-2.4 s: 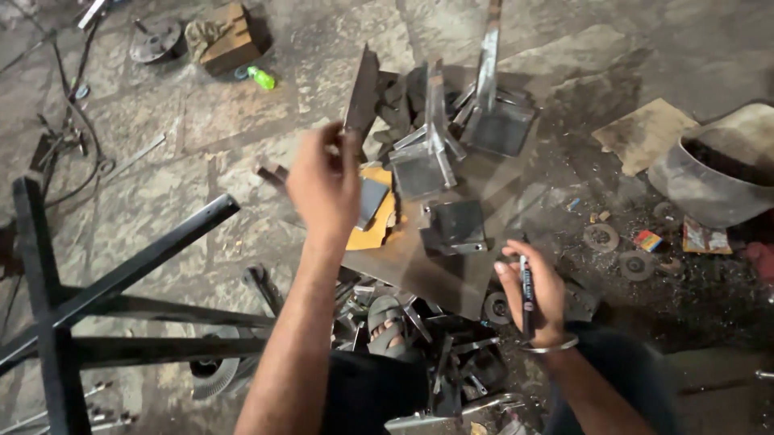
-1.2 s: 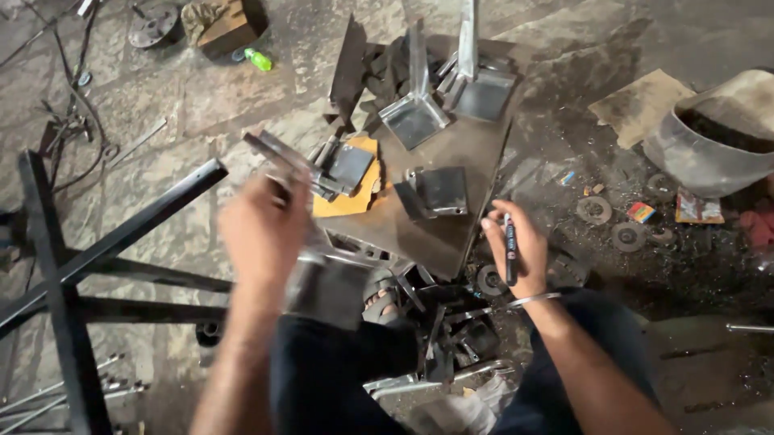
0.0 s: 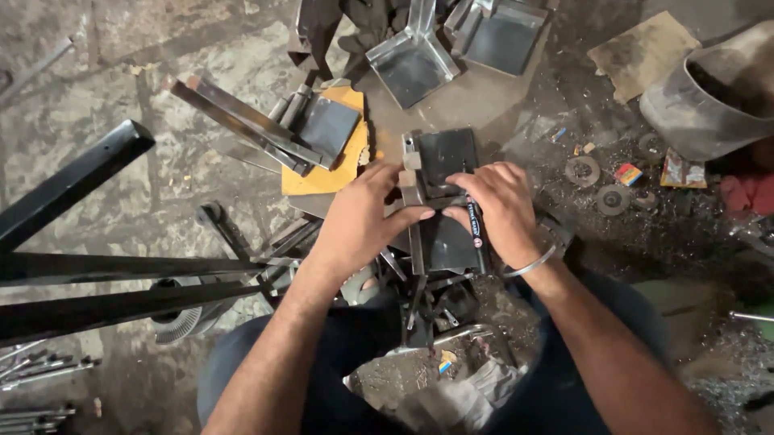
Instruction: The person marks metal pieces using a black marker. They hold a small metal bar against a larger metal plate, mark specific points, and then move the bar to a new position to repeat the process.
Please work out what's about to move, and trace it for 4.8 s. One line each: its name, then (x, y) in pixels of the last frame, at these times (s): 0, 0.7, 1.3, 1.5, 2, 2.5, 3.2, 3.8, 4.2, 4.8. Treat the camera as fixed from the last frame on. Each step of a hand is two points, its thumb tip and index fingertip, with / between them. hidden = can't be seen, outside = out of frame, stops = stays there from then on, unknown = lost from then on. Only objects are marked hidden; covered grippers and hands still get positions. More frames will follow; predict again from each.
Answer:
black marker: (476, 234) (508, 229) (505, 227) (504, 227) (506, 225) stops
steel corner bracket with square plate and post: (438, 234) (447, 230) (446, 230) (446, 229) (448, 228) (449, 228) (453, 228) (453, 228) (450, 226) (444, 223)
left hand: (430, 219)/(407, 174) (420, 223)/(402, 230) (419, 220)/(411, 214) (421, 220)/(413, 204) (434, 219)/(412, 192) (432, 224)/(408, 191) (440, 228)/(407, 196) (435, 219)/(417, 192) (428, 221)/(411, 169) (422, 214)/(405, 170)
right hand: (447, 214)/(452, 182) (479, 214)/(488, 181) (475, 212)/(481, 178) (475, 212)/(477, 179) (477, 211)/(480, 178) (478, 211)/(480, 178) (478, 209)/(482, 176) (479, 210)/(485, 176) (477, 210)/(483, 178) (472, 205)/(477, 172)

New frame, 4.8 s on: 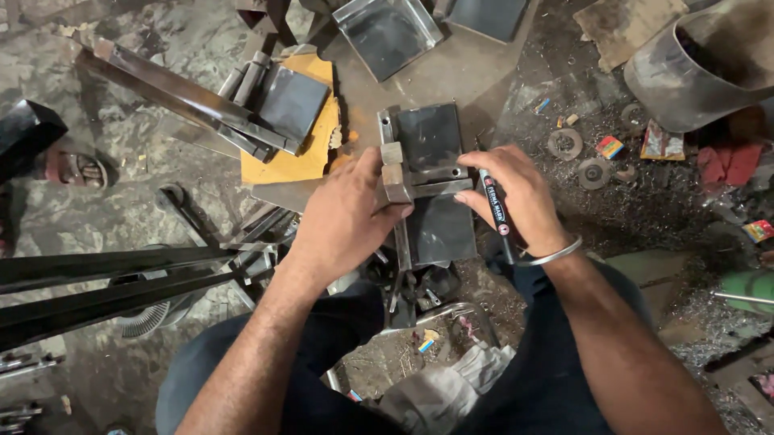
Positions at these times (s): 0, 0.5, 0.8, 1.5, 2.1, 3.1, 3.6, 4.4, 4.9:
black marker: (498, 213) (537, 193) (537, 158) (531, 159) (534, 157) (535, 154) (542, 154) (525, 191) (538, 181)
left hand: (406, 211)/(385, 160) (403, 212)/(384, 160) (403, 212)/(382, 161) (401, 214)/(378, 160) (401, 214)/(378, 159) (403, 214)/(380, 158) (400, 213)/(377, 161) (404, 221)/(382, 156) (429, 206)/(377, 212)
right hand: (461, 196)/(466, 160) (487, 182)/(487, 159) (477, 179)/(481, 172) (471, 179)/(477, 173) (475, 177)/(478, 171) (476, 181)/(479, 174) (473, 188)/(475, 181) (483, 161)/(483, 137) (496, 149)/(496, 128)

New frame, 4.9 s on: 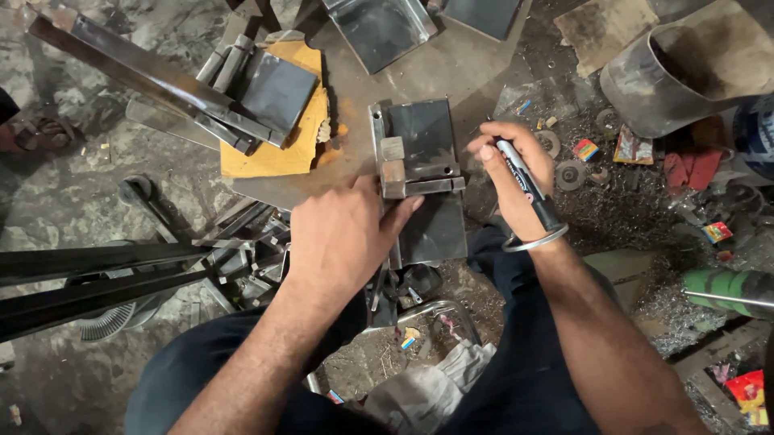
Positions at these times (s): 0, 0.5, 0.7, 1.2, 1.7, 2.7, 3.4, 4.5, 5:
black marker: (525, 182) (521, 191) (516, 193) (516, 193) (508, 189) (502, 192) (509, 195) stops
left hand: (418, 205)/(364, 210) (416, 205)/(364, 213) (415, 202)/(366, 210) (414, 204)/(367, 150) (416, 207)/(370, 157) (414, 208)/(371, 155) (406, 212)/(369, 177) (399, 200)/(379, 181) (404, 207)/(378, 158)
right hand: (485, 150)/(486, 129) (476, 157)/(477, 138) (469, 165)/(469, 144) (468, 170)/(465, 148) (462, 186)/(462, 146) (459, 185)/(460, 147) (461, 198)/(461, 149) (459, 191)/(459, 152) (460, 188)/(460, 148)

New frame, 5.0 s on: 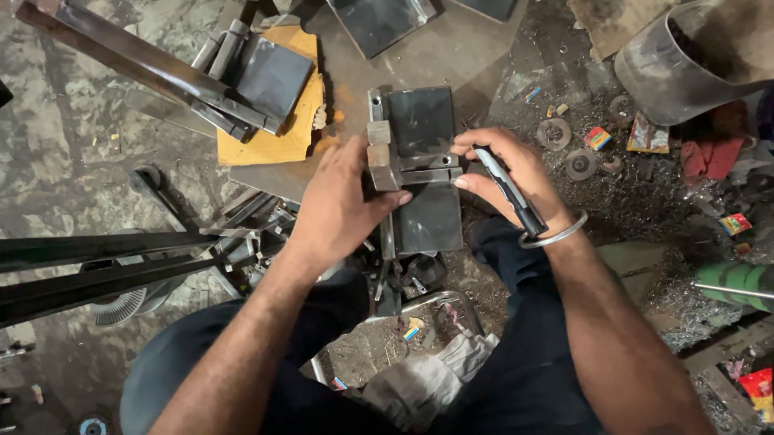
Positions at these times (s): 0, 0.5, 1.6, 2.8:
black marker: (508, 190) (546, 181) (516, 147) (521, 146)
right hand: (460, 182)/(459, 141) (476, 164)/(469, 139) (458, 168)/(462, 161) (462, 170)/(465, 163)

